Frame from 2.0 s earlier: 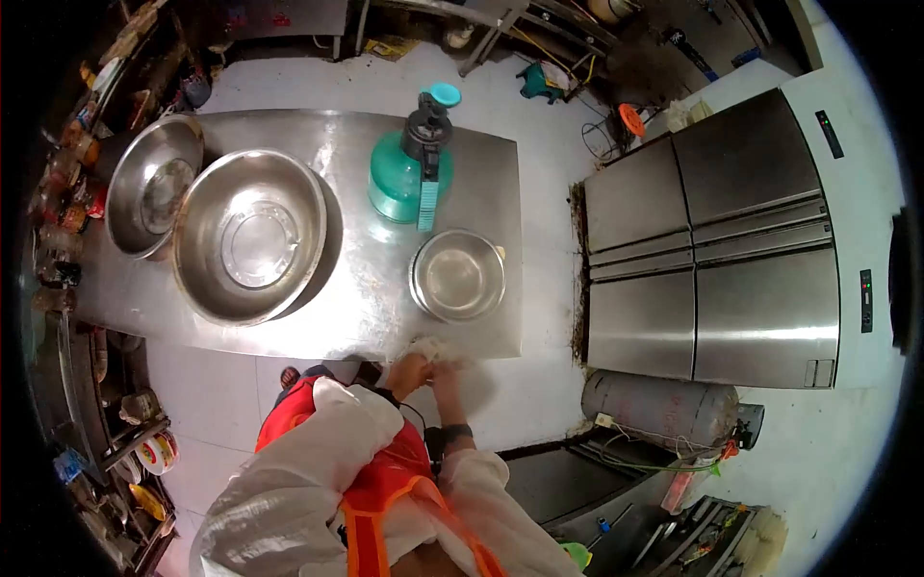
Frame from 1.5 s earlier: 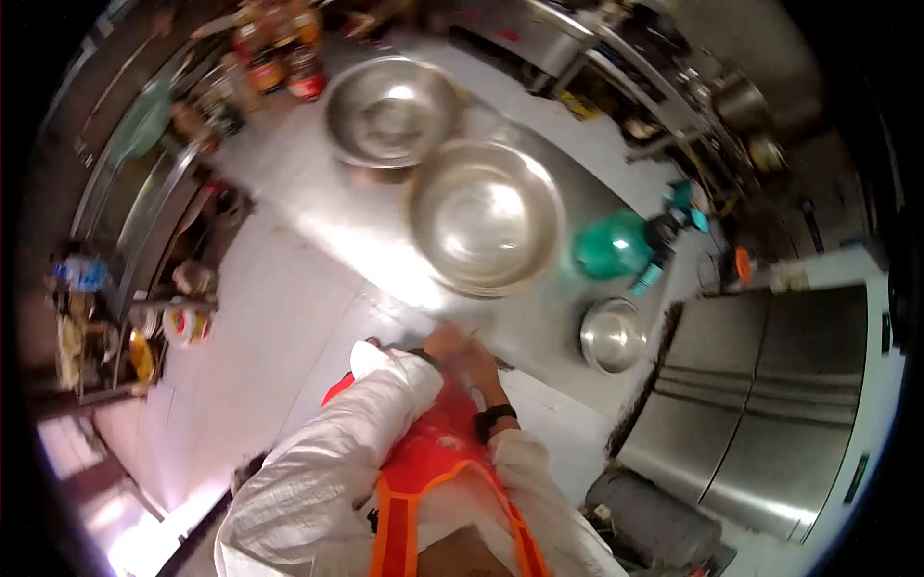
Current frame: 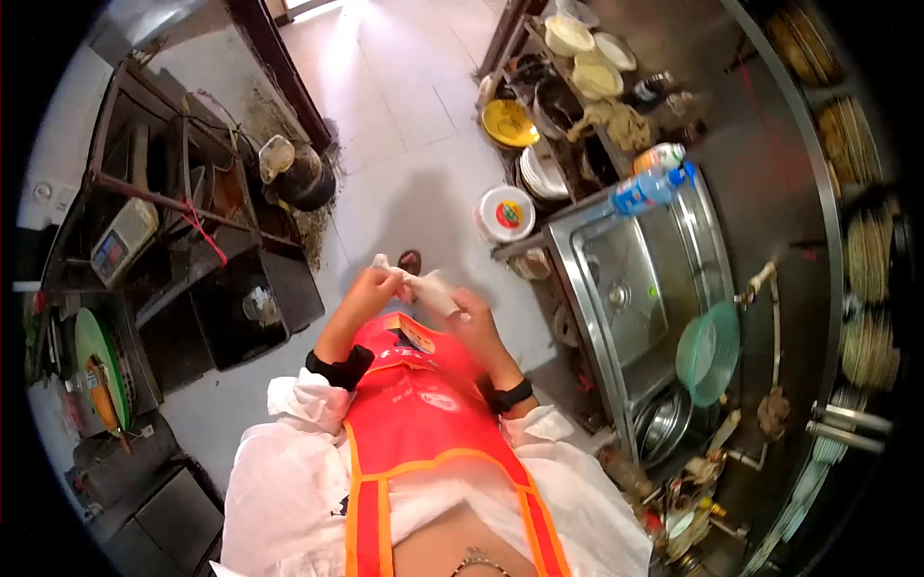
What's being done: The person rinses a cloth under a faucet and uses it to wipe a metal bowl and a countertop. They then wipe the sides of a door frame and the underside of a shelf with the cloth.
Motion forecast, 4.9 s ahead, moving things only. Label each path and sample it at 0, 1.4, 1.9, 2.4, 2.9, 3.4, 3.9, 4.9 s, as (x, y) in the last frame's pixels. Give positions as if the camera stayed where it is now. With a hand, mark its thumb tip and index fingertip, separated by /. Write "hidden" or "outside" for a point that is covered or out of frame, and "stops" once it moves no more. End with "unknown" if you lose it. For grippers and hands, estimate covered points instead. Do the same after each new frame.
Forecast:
white cloth: (422, 288) outside outside outside outside outside outside hidden
left hand: (402, 273)/(404, 294) outside outside outside outside outside outside unknown
right hand: (448, 307)/(447, 296) outside outside outside outside outside outside unknown

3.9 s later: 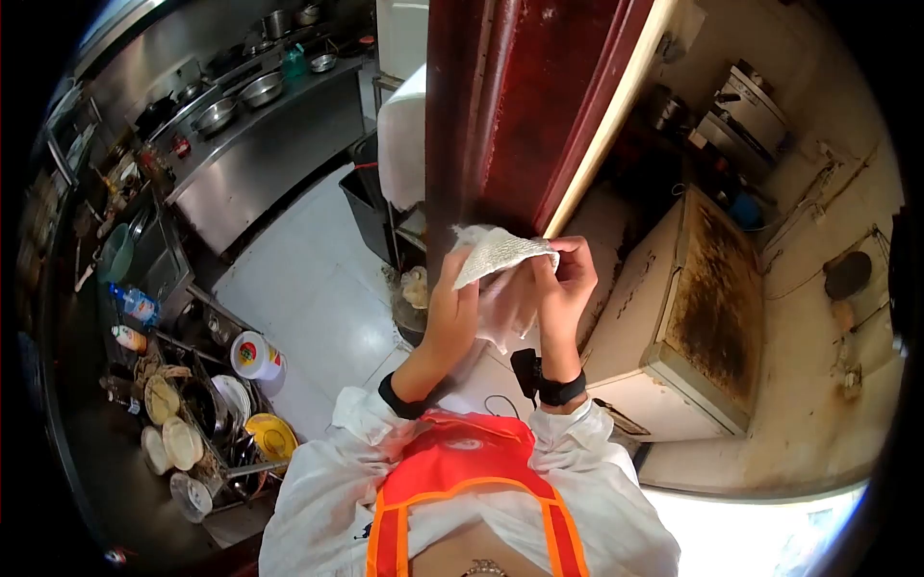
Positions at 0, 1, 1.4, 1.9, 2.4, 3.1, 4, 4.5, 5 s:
white cloth: (504, 271) (626, 142) (577, 64) (548, 159) (624, 62) (561, 191) (623, 138) (584, 147) (525, 250)
left hand: (469, 269)/(479, 250) (576, 182)/(543, 127) (581, 127)/(562, 65) (557, 196)/(543, 136) (581, 98)/(572, 50) (532, 230)/(537, 194) (592, 106)/(623, 67) (538, 142)/(558, 116) (500, 271)/(510, 250)
right hand: (541, 253)/(548, 247) (680, 204)/(707, 145) (595, 131)/(620, 65) (575, 208)/(597, 131) (623, 61)/(623, 39) (545, 216)/(543, 191) (644, 99)/(637, 74) (593, 158)/(592, 159) (540, 266)/(532, 263)

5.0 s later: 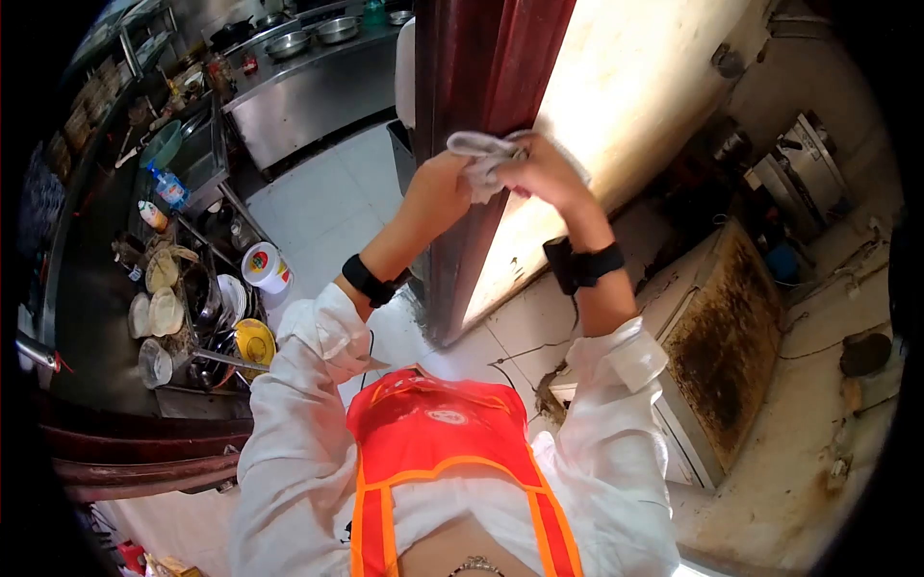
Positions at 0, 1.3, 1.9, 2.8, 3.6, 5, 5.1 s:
white cloth: (491, 159) outside outside (483, 88) (450, 265) (458, 281) (463, 277)
left hand: (464, 176)/(479, 159) outside outside (422, 80)/(412, 78) (425, 259)/(420, 255) (419, 265)/(425, 266) (425, 284)/(428, 287)
right hand: (498, 172)/(495, 172) outside outside (521, 108)/(533, 123) (486, 273)/(491, 279) (410, 367)/(405, 348) (429, 353)/(424, 335)

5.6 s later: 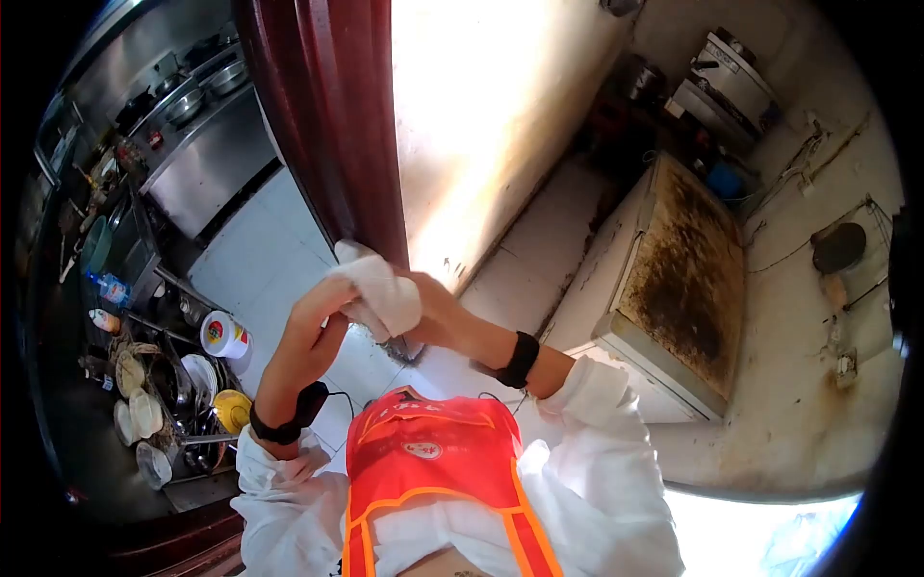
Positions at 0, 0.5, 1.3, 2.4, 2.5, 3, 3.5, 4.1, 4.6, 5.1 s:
white cloth: (378, 290) (397, 264) (368, 233) (386, 249) (382, 273) (384, 210) (357, 255) (294, 289) (276, 306) (274, 305)
left hand: (335, 310)/(352, 287) (333, 276)/(345, 269) (346, 288)/(338, 260) (354, 272)/(362, 263) (353, 285)/(364, 276) (292, 250)/(301, 239) (291, 265)/(305, 259) (254, 296)/(264, 275) (262, 313)/(261, 287) (252, 337)/(227, 297)
right hand: (370, 314)/(361, 281) (437, 245)/(431, 221) (379, 224)/(373, 202) (378, 254)/(382, 246) (384, 275)/(388, 267) (372, 221)/(383, 216) (385, 256)/(395, 222) (321, 299)/(315, 287) (287, 336)/(304, 312) (286, 340)/(295, 306)

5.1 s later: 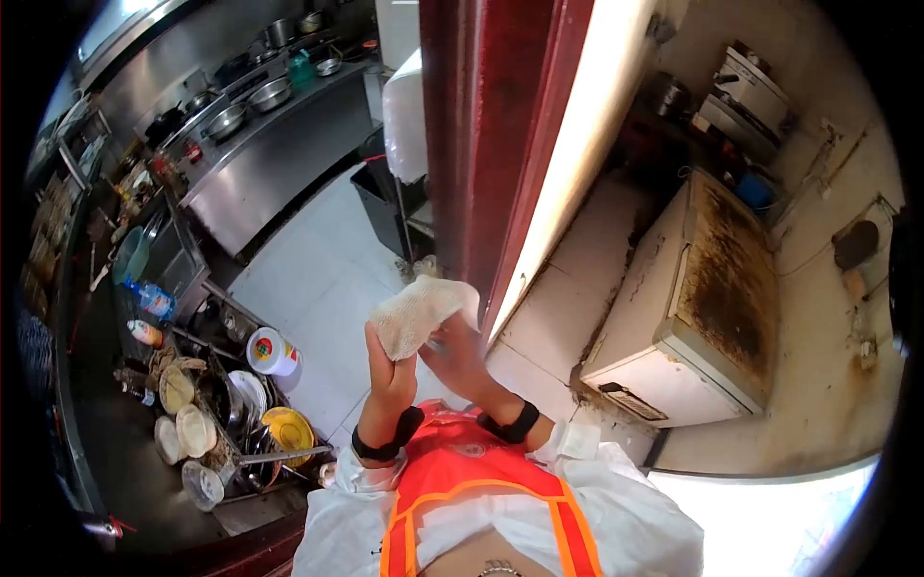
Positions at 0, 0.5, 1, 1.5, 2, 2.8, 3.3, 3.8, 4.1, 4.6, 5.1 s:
white cloth: (422, 312) (512, 222) (544, 33) (508, 229) (543, 129) hidden hidden (506, 78) (535, 153) (544, 172) (519, 237)
left hand: (409, 343)/(381, 302) (461, 262)/(469, 227) (538, 68)/(492, 16) (507, 257)/(499, 238) (446, 151)/(446, 118) unknown
right hand: (421, 347)/(431, 313) (531, 251)/(563, 200) (562, 60)/(557, 33) (523, 245)/(512, 227) (587, 131)/(590, 126) unknown

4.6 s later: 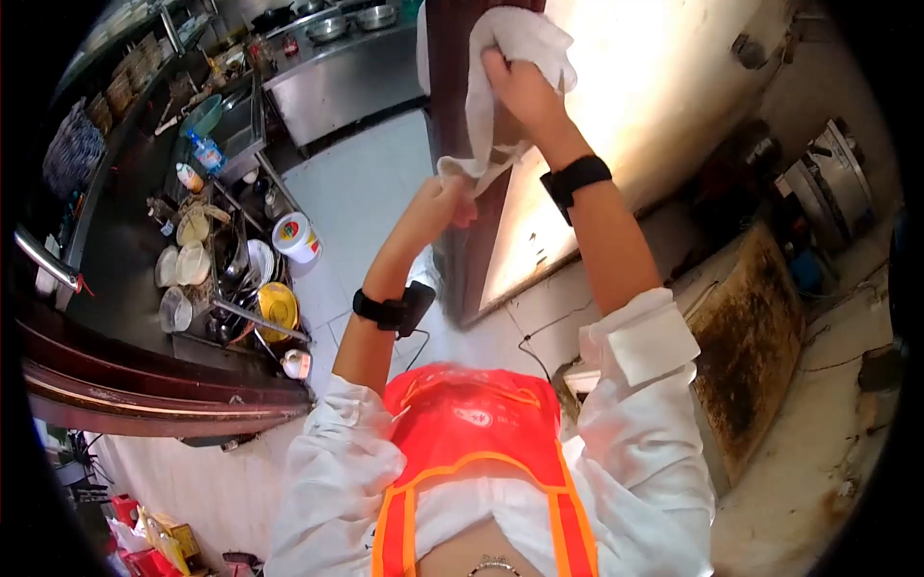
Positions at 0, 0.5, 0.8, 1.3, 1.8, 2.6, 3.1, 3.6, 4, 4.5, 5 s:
white cloth: (505, 79) (482, 144) (429, 292) (410, 348) (378, 370) (364, 528) (446, 558) (575, 543) (654, 557) (691, 451) (701, 410)
left hand: (457, 178)/(471, 204) (427, 210)/(440, 233) (395, 293)/(398, 291) (326, 344)/(328, 347) (312, 344)/(325, 341) (297, 482)/(297, 475) (375, 526)/(370, 526) (550, 508)/(530, 508) (656, 530)/(656, 529) (673, 431)/(670, 428) (706, 403)/(704, 402)
right hand: (489, 50)/(497, 51) (501, 121)/(509, 121) (468, 270)/(468, 275) (479, 349)/(476, 355) (443, 401)/(442, 407) (414, 562)/(410, 557) outside/(493, 570) (586, 574)/(586, 564) (660, 575)/(661, 576) (702, 451)/(708, 449) (682, 406)/(689, 402)

